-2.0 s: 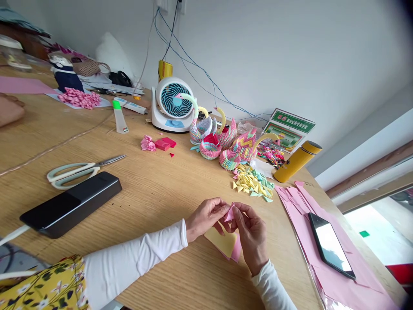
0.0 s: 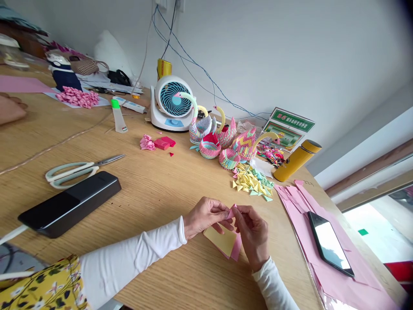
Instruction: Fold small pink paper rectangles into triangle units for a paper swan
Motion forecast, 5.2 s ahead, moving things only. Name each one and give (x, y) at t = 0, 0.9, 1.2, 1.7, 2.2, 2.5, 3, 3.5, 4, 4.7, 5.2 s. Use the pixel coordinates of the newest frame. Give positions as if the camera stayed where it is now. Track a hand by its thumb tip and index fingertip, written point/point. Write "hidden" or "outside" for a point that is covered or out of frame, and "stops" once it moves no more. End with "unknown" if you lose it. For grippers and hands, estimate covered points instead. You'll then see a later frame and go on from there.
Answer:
right hand: (234, 210)/(233, 212) (238, 212)/(237, 211) (238, 213)/(237, 212) (236, 210)/(235, 211) (233, 211)/(230, 210) (233, 210)/(231, 211) (235, 213)/(233, 219) (233, 216)/(232, 223) (234, 220)/(239, 232) (237, 220)/(241, 232) (231, 220)/(231, 231)

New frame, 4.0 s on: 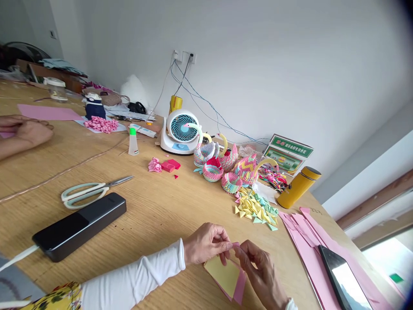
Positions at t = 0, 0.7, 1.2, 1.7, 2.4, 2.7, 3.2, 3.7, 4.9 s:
stack of yellow and pink paper rectangles: (226, 276) (226, 276) (226, 276) (226, 276) (229, 274) (225, 273) (230, 273) (232, 270) (229, 264)
left hand: (239, 247)/(231, 251) (238, 244)/(230, 248) (239, 243)/(231, 247) (236, 239)/(229, 248) (229, 284)/(226, 256) (228, 268)/(224, 254) (229, 293)/(228, 256) (232, 294)/(230, 256) (221, 238)/(226, 221)
right hand: (238, 252)/(243, 266) (241, 251)/(245, 267) (234, 251)/(234, 265) (235, 255)/(238, 270) (239, 248)/(234, 248) (239, 248)/(233, 252) (239, 265)/(239, 258) (234, 287)/(234, 274) (231, 276)/(231, 252)

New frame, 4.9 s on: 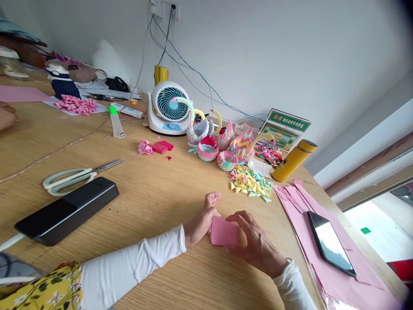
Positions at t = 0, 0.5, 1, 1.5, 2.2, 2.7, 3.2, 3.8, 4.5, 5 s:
small pink paper rectangle: (225, 231) (223, 228) (223, 231) (224, 233) (233, 211) (234, 212) (231, 216) (230, 217) (232, 212) (233, 210)
left hand: (217, 212)/(221, 197) (218, 212)/(221, 196) (221, 214)/(225, 202) (223, 215)/(229, 208) (228, 210)/(218, 221) (231, 210)/(228, 221) (224, 211)/(229, 214) (232, 210)/(231, 220) (229, 202)/(234, 216) (236, 215)/(234, 219)
right hand: (227, 243)/(226, 223) (223, 240)/(227, 232) (226, 233)/(225, 235) (230, 228)/(227, 235) (239, 213)/(238, 216) (241, 213)/(239, 218) (243, 213)/(241, 218) (239, 216)/(238, 223) (242, 214)/(240, 213) (242, 211)/(240, 214)

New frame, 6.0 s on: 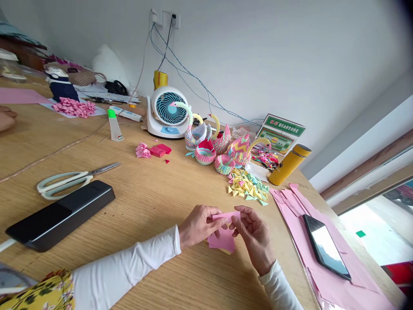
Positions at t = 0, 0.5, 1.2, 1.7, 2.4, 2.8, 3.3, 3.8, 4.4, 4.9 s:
left hand: (230, 220)/(227, 228) (229, 223)/(225, 233) (230, 221)/(225, 230) (233, 223)/(225, 231) (231, 222)/(224, 229) (231, 222)/(223, 230) (227, 221)/(221, 231) (225, 215)/(222, 218) (225, 210)/(219, 213) (225, 211)/(222, 211)
right hand: (234, 217)/(236, 209) (234, 218)/(236, 208) (237, 215)/(240, 205) (239, 213)/(244, 202) (243, 211)/(246, 204) (239, 212)/(237, 224) (238, 208)/(237, 221) (229, 211)/(230, 223) (228, 212)/(226, 215) (228, 213)/(228, 212)

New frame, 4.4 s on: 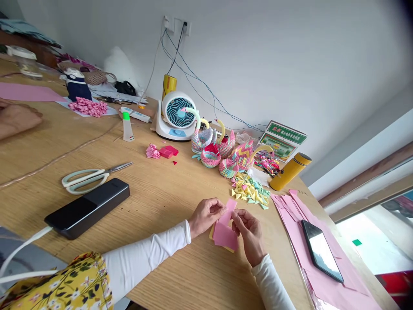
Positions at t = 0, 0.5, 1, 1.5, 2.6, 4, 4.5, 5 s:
small pink paper rectangle: (228, 212) (229, 214) (230, 220) (230, 213) (229, 218) (231, 221) stops
left hand: (231, 211)/(224, 214) (231, 212)/(227, 212) (230, 214)/(231, 215) (229, 213)/(231, 214) (236, 216)/(230, 214) (237, 222)/(230, 219) (234, 211)/(230, 216) (236, 214)/(236, 217)
right hand: (233, 213)/(231, 216) (233, 214)/(233, 214) (236, 216)/(233, 216) (234, 216)/(231, 214) (234, 217)/(232, 218) (236, 217)/(234, 221) (238, 216)/(231, 210) (240, 215)/(236, 208)

